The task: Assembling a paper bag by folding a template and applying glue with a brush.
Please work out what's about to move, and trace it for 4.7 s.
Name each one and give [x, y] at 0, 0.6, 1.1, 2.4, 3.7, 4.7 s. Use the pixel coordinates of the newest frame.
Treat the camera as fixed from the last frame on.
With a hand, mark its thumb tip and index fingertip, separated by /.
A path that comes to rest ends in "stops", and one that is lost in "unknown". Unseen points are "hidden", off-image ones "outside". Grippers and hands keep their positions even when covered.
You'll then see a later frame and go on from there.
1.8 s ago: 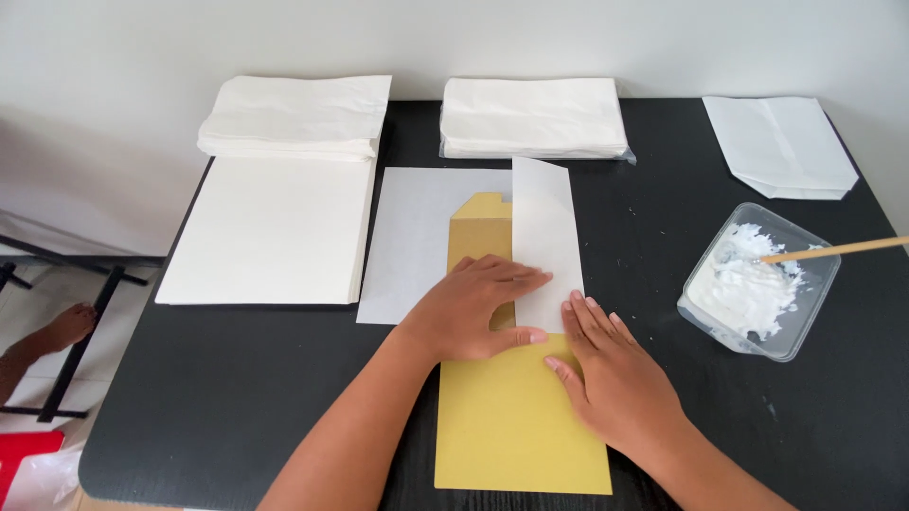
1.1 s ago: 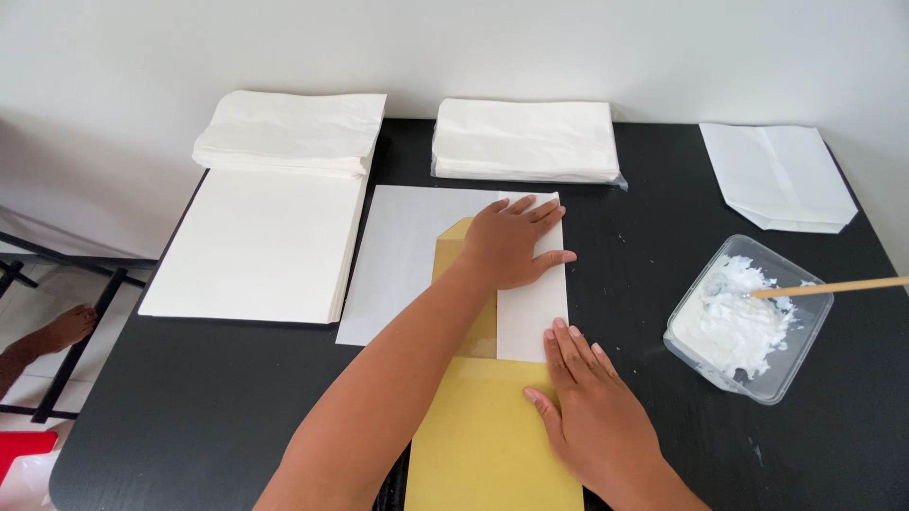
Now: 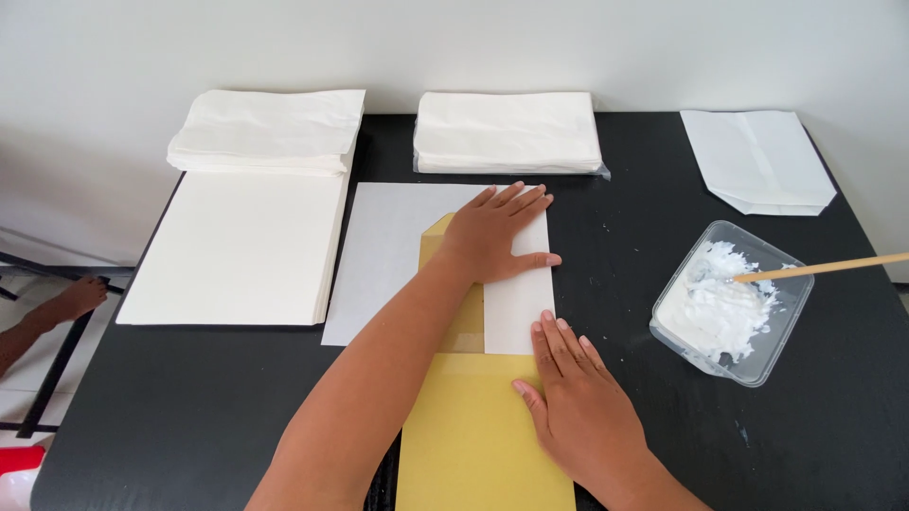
left hand: [558, 257]/[549, 197] [562, 266]/[568, 215] [546, 225]/[554, 193] [507, 322]/[504, 273] [552, 258]/[546, 215] [568, 226]/[541, 178]
right hand: [518, 387]/[534, 327] [518, 387]/[535, 327] [518, 387]/[533, 328] [539, 328]/[570, 289] [530, 399]/[549, 345] [531, 402]/[551, 346]

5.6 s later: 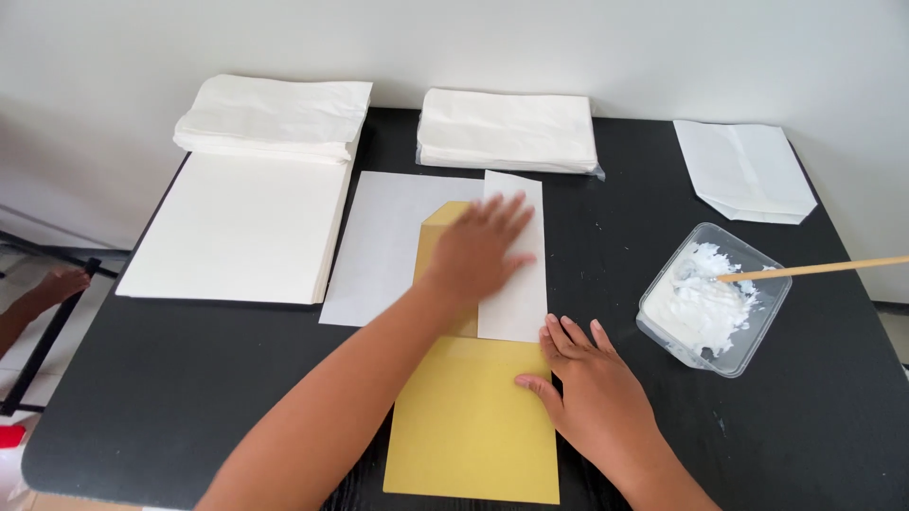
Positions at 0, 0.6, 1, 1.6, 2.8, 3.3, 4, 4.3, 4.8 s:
white paper sheet: [403, 248] [399, 252] [401, 251] [410, 250] [414, 245] [433, 299] [440, 297] stops
yellow cardboard template: [472, 355] [472, 355] [472, 355] [472, 355] [483, 361] [508, 436] [497, 344] stops
left hand: [531, 256]/[530, 209] [500, 364]/[502, 305] [492, 372]/[490, 306] [417, 307]/[373, 257] [470, 331]/[462, 289] [530, 395]/[529, 324] [596, 336]/[597, 282] [586, 283]/[575, 223] [588, 270]/[570, 214]
right hand: [521, 380]/[544, 332] [518, 362]/[536, 313] [487, 374]/[487, 317] [505, 372]/[499, 321] [509, 373]/[502, 323] [542, 451]/[528, 390] [546, 453]/[538, 393] stops

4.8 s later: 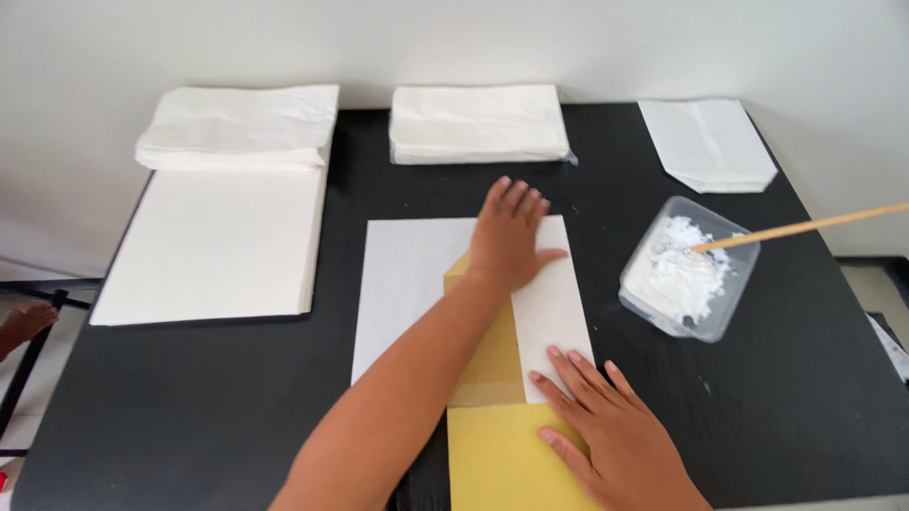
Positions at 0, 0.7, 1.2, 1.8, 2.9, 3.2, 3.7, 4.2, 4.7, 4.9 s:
white paper sheet: [429, 291] [430, 310] stops
wooden glue brush: [802, 227] [802, 227] [802, 227] [860, 207] [845, 223] [826, 231] [815, 260] [832, 267] [826, 251] [821, 253]
left hand: [567, 253]/[545, 200] [536, 431]/[536, 374] [534, 431]/[523, 378] stops
right hand: [543, 431]/[530, 374] [554, 411]/[538, 364] [768, 365]/[719, 362] [852, 195]/[857, 203] outside [819, 222]/[822, 229] [806, 259]/[811, 247] [888, 233]/[899, 228] [833, 235]/[855, 233] [831, 241]/[849, 237]

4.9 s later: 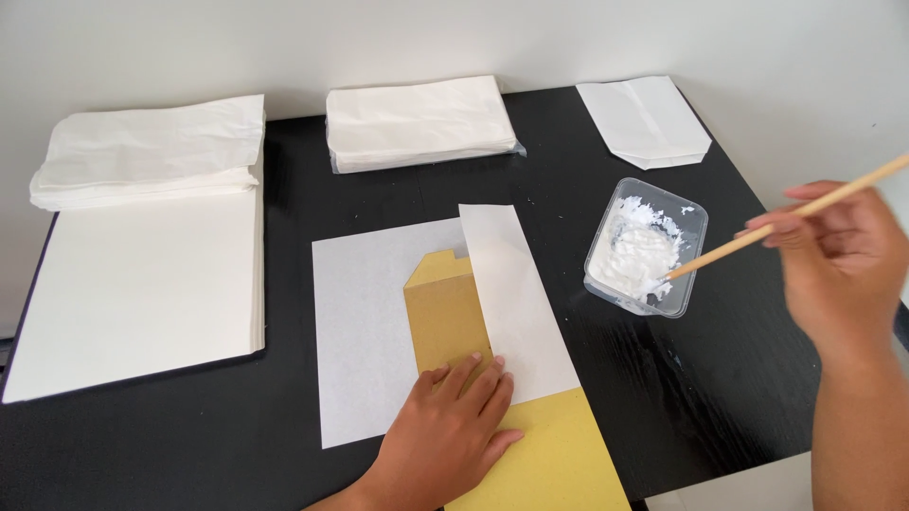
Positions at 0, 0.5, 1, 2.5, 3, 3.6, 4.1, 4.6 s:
wooden glue brush: [781, 221] [786, 241] [821, 250] [611, 229] [372, 197] [316, 231] [306, 263] [308, 262]
left hand: [522, 435]/[506, 380] [524, 435]/[507, 381] [523, 434]/[506, 382] [531, 450]/[511, 373] [527, 444]/[495, 385] [502, 395]/[489, 378] [496, 388]/[492, 377] [491, 377]/[487, 376]
right hand: [777, 203]/[792, 197] [794, 221]/[802, 212] [806, 233]/[816, 234] [698, 180]/[683, 167] [447, 127]/[456, 127] [324, 254]/[338, 243] [312, 282]/[324, 270] [316, 280]/[324, 270]

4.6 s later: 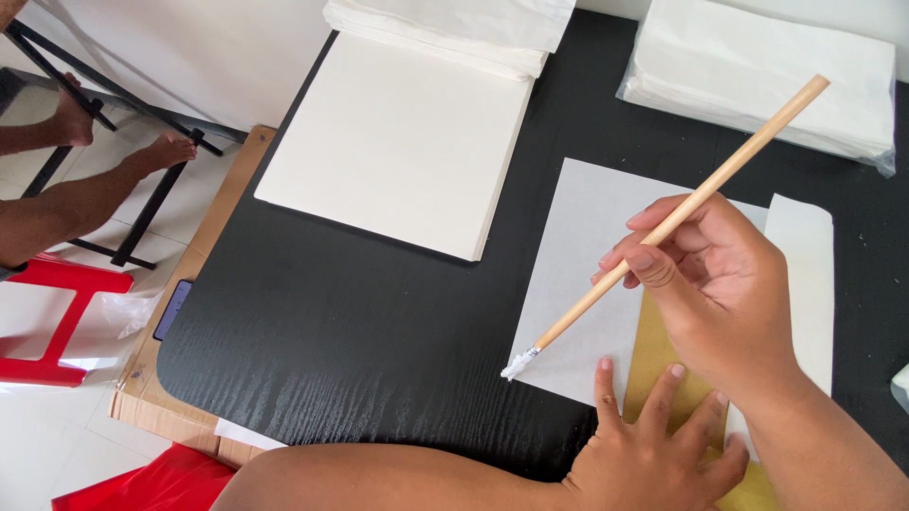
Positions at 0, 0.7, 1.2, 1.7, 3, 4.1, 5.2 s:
wooden glue brush: [666, 229] [678, 230] [686, 233] [697, 230] [719, 218] [711, 208] [719, 205]
left hand: [725, 438]/[734, 440] [722, 439]/[730, 442] [722, 446]/[731, 442] [719, 446]/[729, 442] [727, 491]/[656, 373] [727, 505]/[666, 374] [727, 500]/[667, 373]
right hand: [626, 243]/[632, 232] [628, 255]/[629, 239] [634, 258]/[629, 241] [641, 259]/[634, 242] [701, 217]/[701, 189] [655, 232]/[654, 209] [671, 223]/[668, 198]

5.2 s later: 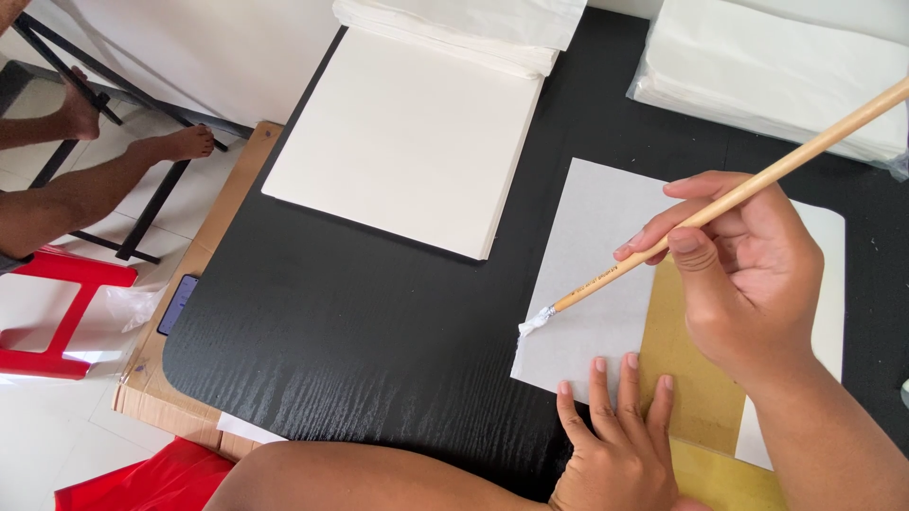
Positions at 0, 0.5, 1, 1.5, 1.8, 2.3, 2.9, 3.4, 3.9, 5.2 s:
wooden glue brush: [724, 204] [724, 202] [743, 215] [708, 155] [679, 158] [676, 151] [678, 147] [701, 135] [709, 129] [659, 130]
left hand: [727, 502]/[668, 373] [726, 504]/[668, 373] [730, 509]/[669, 374] [732, 508]/[672, 376] [732, 510]/[673, 373] [730, 481]/[674, 375] [732, 497]/[674, 378] [727, 473]/[673, 375] [704, 443]/[673, 375] [662, 418]/[672, 375]
right hand: [676, 222]/[673, 197] [681, 219]/[679, 193] [737, 196]/[752, 175] [664, 164]/[685, 157] [637, 169]/[655, 163] [636, 164]/[652, 155] [631, 172]/[633, 154] [635, 179]/[633, 161] [639, 173]/[637, 154] [626, 132]/[644, 126]

